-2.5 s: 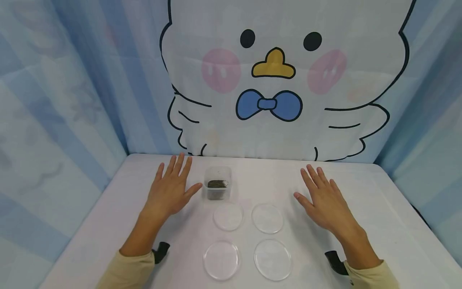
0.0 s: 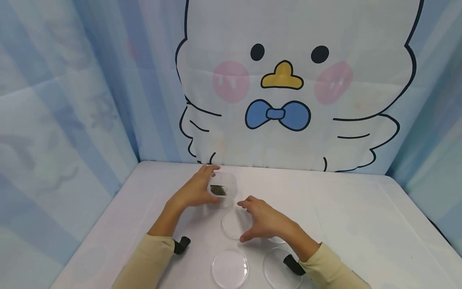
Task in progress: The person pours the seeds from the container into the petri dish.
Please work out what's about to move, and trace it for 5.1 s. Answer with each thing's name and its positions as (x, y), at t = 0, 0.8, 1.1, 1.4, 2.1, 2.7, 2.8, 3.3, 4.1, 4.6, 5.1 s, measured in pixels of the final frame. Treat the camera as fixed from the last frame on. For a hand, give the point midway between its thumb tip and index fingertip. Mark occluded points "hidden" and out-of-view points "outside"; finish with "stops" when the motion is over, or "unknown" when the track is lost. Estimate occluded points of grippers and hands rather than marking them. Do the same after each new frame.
clear square plastic seed container: (222, 189) (220, 191) (221, 193) (222, 193) (225, 195) (228, 197) (229, 197) (231, 199) stops
left hand: (222, 183) (219, 189) (220, 191) (220, 191) (226, 196) (228, 198) (228, 198) (230, 199) (230, 197) stops

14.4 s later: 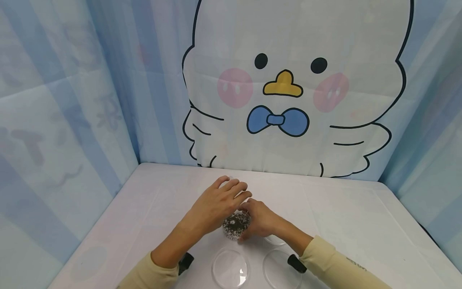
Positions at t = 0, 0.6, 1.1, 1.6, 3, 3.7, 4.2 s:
clear square plastic seed container: hidden hidden hidden hidden (220, 193) (208, 194) (205, 195)

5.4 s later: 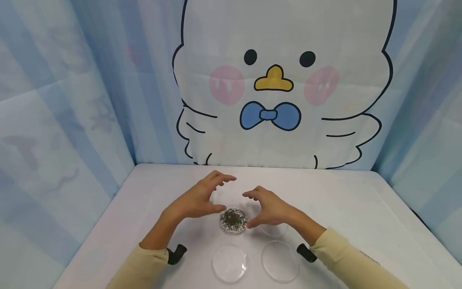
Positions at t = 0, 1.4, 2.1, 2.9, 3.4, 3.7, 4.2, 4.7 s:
clear round petri dish lid: (274, 225) (273, 221) (276, 219) (279, 218) (280, 216) (279, 216) (274, 211) (267, 209)
left hand: (232, 192) (234, 217) stops
right hand: (247, 210) (276, 218) (276, 208) (279, 209) (281, 210) (279, 209) (272, 207) (265, 206)

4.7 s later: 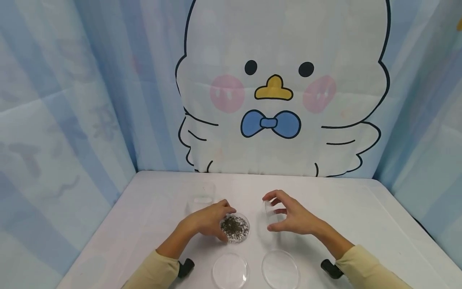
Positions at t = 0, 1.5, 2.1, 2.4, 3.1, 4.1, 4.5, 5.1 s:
clear square plastic seed container: (202, 198) (202, 198) (202, 198) (202, 198) (202, 198) (201, 201) (201, 205) (204, 223)
clear round petri dish lid: (268, 216) (235, 225) stops
left hand: (234, 225) (216, 224) (214, 221) (214, 219) (207, 191) (202, 193) (202, 199) (206, 216)
right hand: (266, 213) (231, 224) (228, 228) (228, 229) (241, 214) (251, 222) (245, 239) (237, 263)

